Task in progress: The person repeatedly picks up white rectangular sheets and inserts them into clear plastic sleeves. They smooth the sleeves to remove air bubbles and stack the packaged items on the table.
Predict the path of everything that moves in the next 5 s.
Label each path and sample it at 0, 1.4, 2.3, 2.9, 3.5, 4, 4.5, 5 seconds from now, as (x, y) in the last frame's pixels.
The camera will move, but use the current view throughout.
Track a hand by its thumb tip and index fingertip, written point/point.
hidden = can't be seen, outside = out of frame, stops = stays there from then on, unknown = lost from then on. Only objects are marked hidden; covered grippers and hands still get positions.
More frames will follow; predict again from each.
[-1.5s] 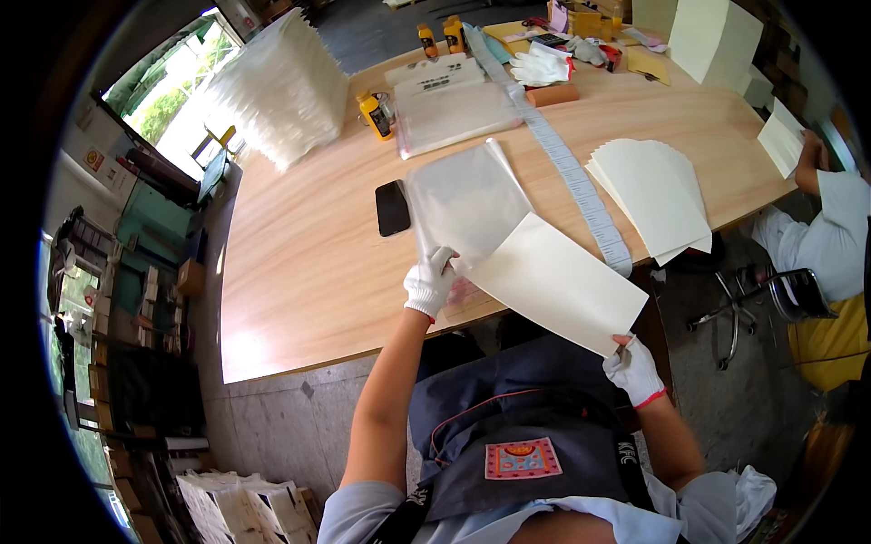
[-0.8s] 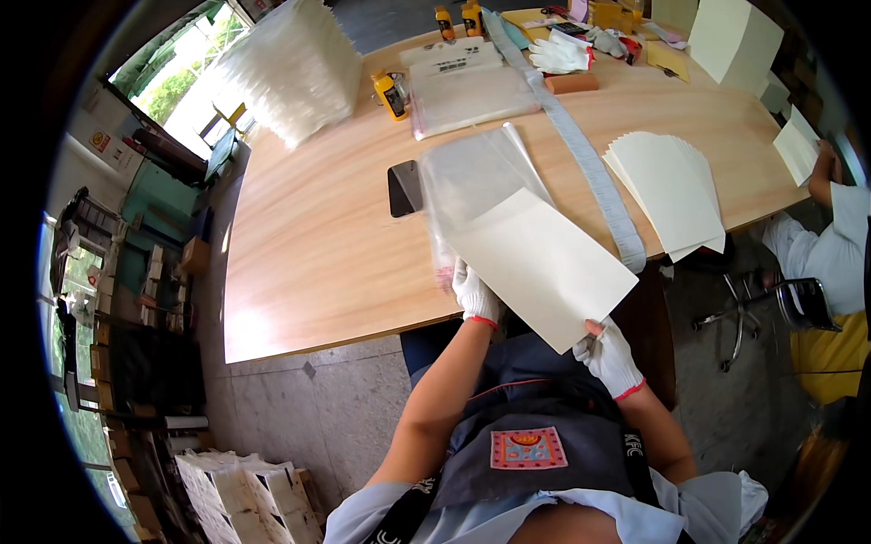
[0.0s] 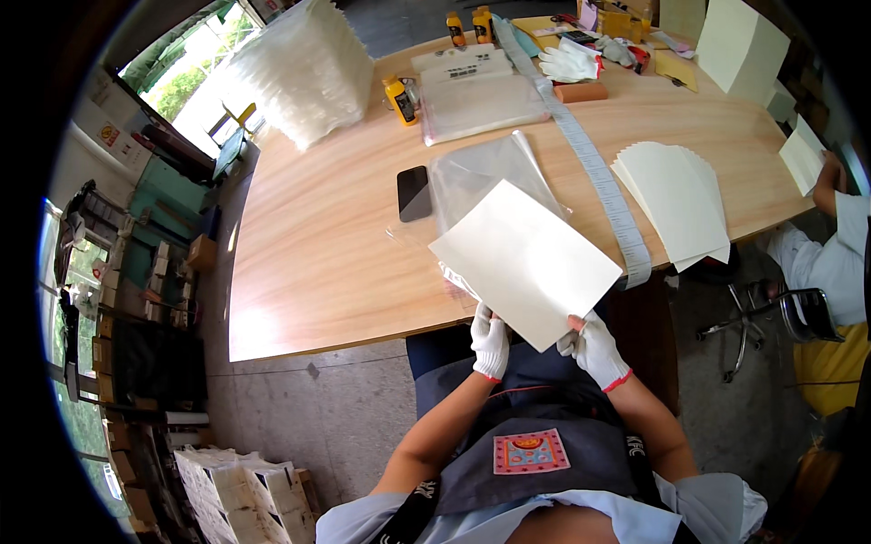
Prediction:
white paper sheet: (525, 262) (499, 249) (488, 245) (488, 252) (489, 254) (490, 256) (482, 265) (499, 262)
clear plastic sleeve: (487, 234) (496, 251) (485, 249) (485, 257) (486, 258) (487, 261) (480, 266) (496, 263)
left hand: (494, 305)/(499, 297) (497, 337)/(501, 336) (480, 341)/(488, 344) (468, 346)/(474, 354) (469, 340)/(477, 346) (459, 350)/(455, 350) (453, 342)/(448, 339) (458, 338)/(450, 328)
right hand: (572, 315)/(563, 310) (534, 327)/(534, 319) (493, 344)/(498, 338) (607, 319)/(605, 321) (538, 329)/(539, 328) (609, 336)/(614, 318) (559, 302)/(568, 302) (573, 299)/(570, 305)

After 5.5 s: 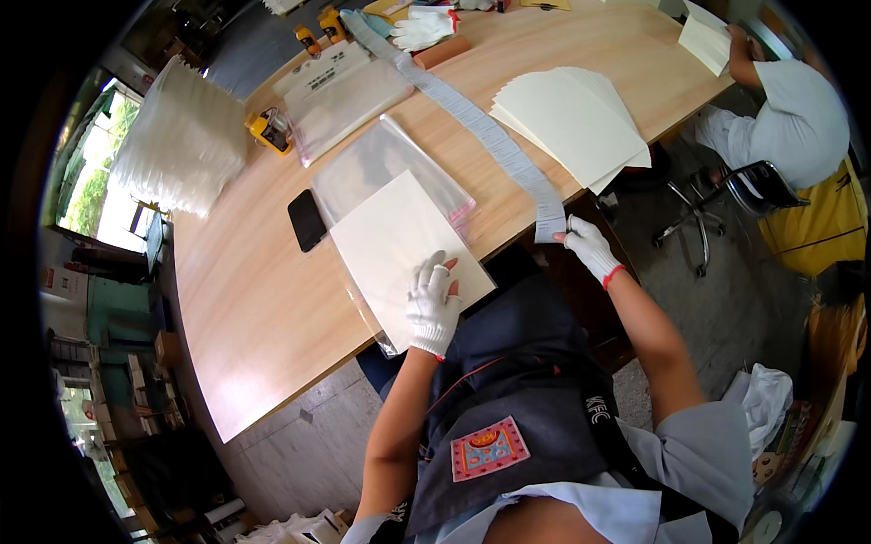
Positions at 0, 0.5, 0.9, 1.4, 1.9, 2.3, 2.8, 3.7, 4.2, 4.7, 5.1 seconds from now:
white paper sheet: (406, 258) (408, 258) (408, 258) (395, 273) (396, 274) (357, 292) (296, 326) (299, 333) (295, 321) (292, 316) (300, 317)
clear plastic sleeve: (403, 260) (405, 259) (405, 259) (392, 274) (393, 275) (356, 293) (296, 328) (299, 334) (295, 323) (291, 319) (299, 319)
long strip of labels: (476, 124) (470, 130) (446, 126) (428, 107) (428, 107) (428, 107) (428, 107) (442, 101) (436, 96) (461, 116) (461, 116)
small printed label: hidden hidden (512, 263) (407, 205) (414, 207) (357, 221) (265, 268) (276, 260) (272, 256) (271, 265) (283, 263)
left hand: (458, 282)/(456, 260) (529, 270)/(529, 279) (531, 286)/(538, 286) (458, 374)/(468, 362) (405, 341)/(417, 339) (361, 347)/(366, 344) (323, 385)/(321, 379) (335, 403)/(334, 396) (331, 395)/(335, 396) (324, 372)/(331, 370) (328, 368)/(336, 367)
right hand: (560, 237)/(561, 230) (563, 282)/(570, 272) (535, 251)/(540, 246) (416, 191)/(423, 196) (430, 195)/(438, 195) (431, 188)/(435, 179) (412, 114)/(431, 100) (429, 86)/(433, 75) (409, 70)/(409, 68) (434, 156)/(440, 148) (610, 168)/(609, 180)

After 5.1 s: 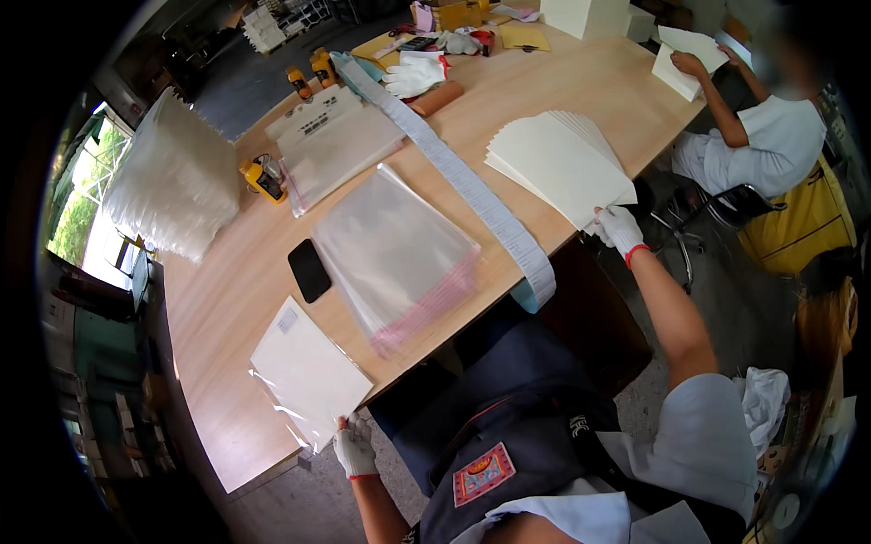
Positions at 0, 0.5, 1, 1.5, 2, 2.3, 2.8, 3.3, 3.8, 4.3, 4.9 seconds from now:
white paper sheet: (572, 166) (563, 166) (568, 166) (504, 324) (487, 300) (464, 311) (441, 298) (410, 289) (403, 292) (399, 295) (407, 301)
clear plastic sleeve: hidden hidden (388, 247) (393, 248) (382, 255) (384, 261) (406, 271) (405, 293) (399, 299) (397, 301) (406, 308)
small printed label: (287, 320) (275, 333) stops
left hand: (336, 420)/(343, 419) (348, 431)/(357, 433) (403, 319)/(396, 302) (385, 314)/(385, 301) (388, 316)/(392, 302) (392, 324)/(380, 311) (431, 347)/(428, 331) (456, 374)/(462, 369) (421, 378)/(431, 378) (421, 383)/(432, 384) (407, 404)/(400, 398)
right hand: (595, 209)/(595, 220) (595, 214)/(595, 218) (620, 208)/(618, 207) (597, 310)/(571, 300) (560, 324)/(552, 320) (535, 333)/(522, 337) (507, 327)/(497, 322) (485, 318)/(474, 314) (448, 340)/(435, 334) (435, 383)/(436, 375) (599, 339)/(606, 332)

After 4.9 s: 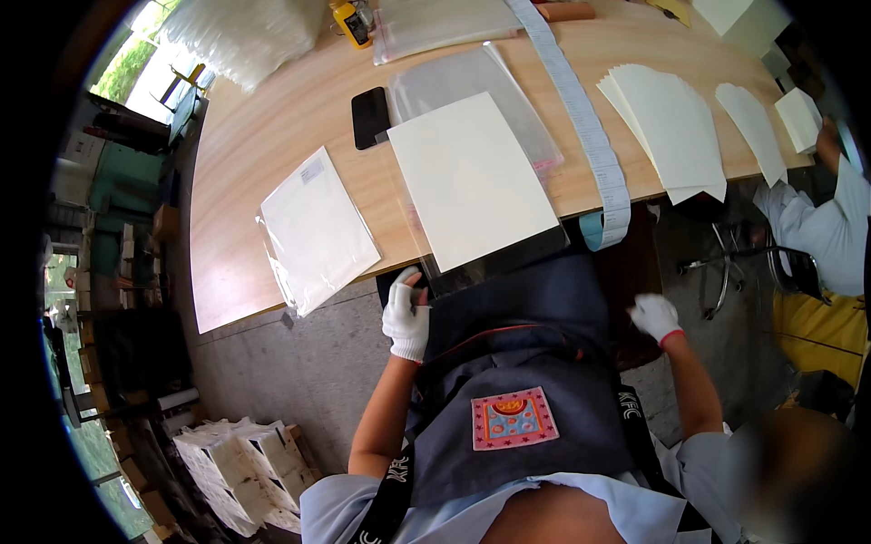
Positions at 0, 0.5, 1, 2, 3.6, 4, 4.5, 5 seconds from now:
white paper sheet: (471, 180) (467, 186) (463, 189) (474, 186) (464, 180) (429, 189) (312, 233) (313, 223)
clear plastic sleeve: (468, 185) (464, 189) (461, 190) (471, 186) (460, 182) (426, 190) (310, 235) (311, 225)
long strip of labels: (582, 112) (582, 112) (582, 112) (582, 114) (564, 88) stops
small printed label: hidden hidden hidden (608, 259) (469, 120) (439, 130) (312, 178) (312, 168)
left hand: (424, 288)/(419, 279) (430, 272)/(428, 271) (414, 277)/(420, 272) (596, 246)/(595, 252) (435, 271)/(438, 266) (390, 268)/(389, 249) (300, 307)/(301, 300) (287, 309)/(266, 303)
right hand: (631, 310)/(639, 307) (544, 233)/(554, 228) (624, 221)/(631, 216) (619, 272)/(628, 266) (507, 102)/(514, 108) (526, 230)/(532, 234) (380, 246)/(391, 241) (534, 199)/(533, 194)

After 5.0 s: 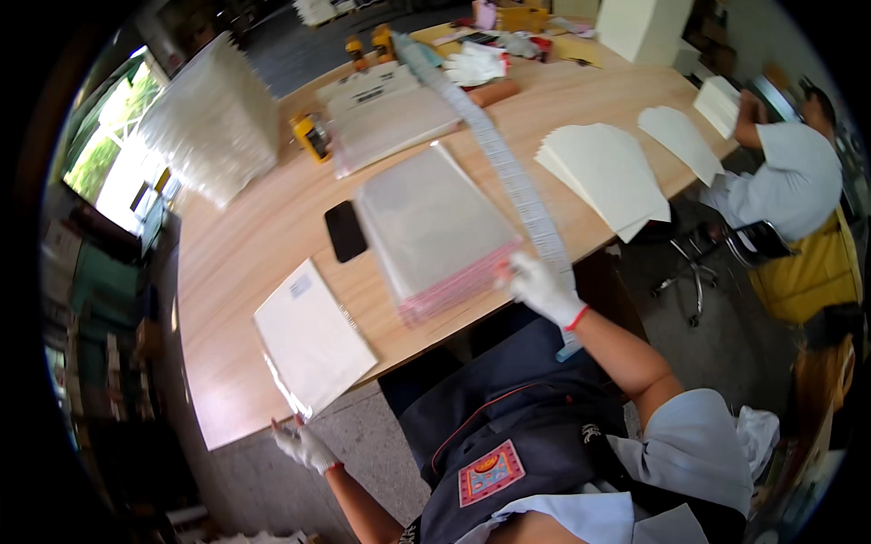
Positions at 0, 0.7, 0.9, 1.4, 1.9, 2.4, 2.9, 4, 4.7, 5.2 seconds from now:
white paper sheet: hidden (611, 175) (614, 167) (547, 278) (528, 278) (510, 283) (478, 276) (446, 258) (448, 263) (455, 266)
clear plastic sleeve: hidden (460, 220) (460, 220) (434, 216) (442, 219) (438, 227) (463, 259) (444, 264) (447, 269) (454, 272)
left hand: (298, 418)/(277, 414) (398, 336)/(388, 319) (430, 301)/(423, 284) (416, 279)/(416, 271) (416, 283)/(426, 269) (450, 276)/(448, 268) (492, 347)/(491, 339) (446, 357)/(452, 359) (445, 360)/(453, 361) (437, 369)/(448, 371)
right hand: (507, 279)/(506, 275) (637, 210)/(630, 217) (644, 192)/(641, 193) (633, 284)/(614, 275) (593, 317)/(579, 307) (570, 319)/(559, 314) (530, 322)/(520, 320) (517, 313)/(517, 313) (454, 361)/(457, 350) (656, 326)/(658, 321)

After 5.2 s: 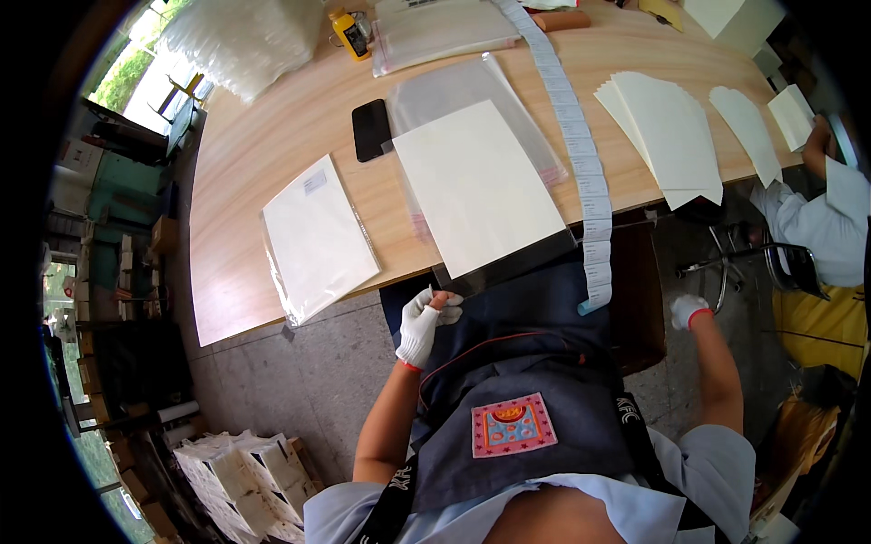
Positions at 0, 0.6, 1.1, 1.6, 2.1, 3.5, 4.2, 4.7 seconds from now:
white paper sheet: (478, 185) (475, 187) (475, 188) (468, 198) (467, 200) (464, 216) (471, 229) (386, 222)
clear plastic sleeve: (475, 190) (472, 192) (472, 193) (465, 199) (464, 201) (461, 217) (467, 230) (383, 223)
long strip of labels: (578, 139) (578, 139) (578, 139) (578, 139) (586, 155) (550, 99) stops
small printed label: hidden hidden hidden hidden hidden (505, 214) (475, 165) (387, 157)
left hand: (439, 292)/(450, 296) (446, 293)/(440, 297) (442, 293)/(443, 287) (432, 281)/(429, 277) (414, 289)/(396, 281) (419, 297)/(428, 295) (428, 314)/(440, 306) (348, 312)/(346, 299)
right hand: (674, 303)/(677, 299) (620, 233)/(617, 227) (555, 271)/(550, 246) (546, 243)/(550, 247) (618, 236)/(616, 232) (516, 199)/(516, 201) (505, 156)/(508, 147) (464, 260)/(474, 259)

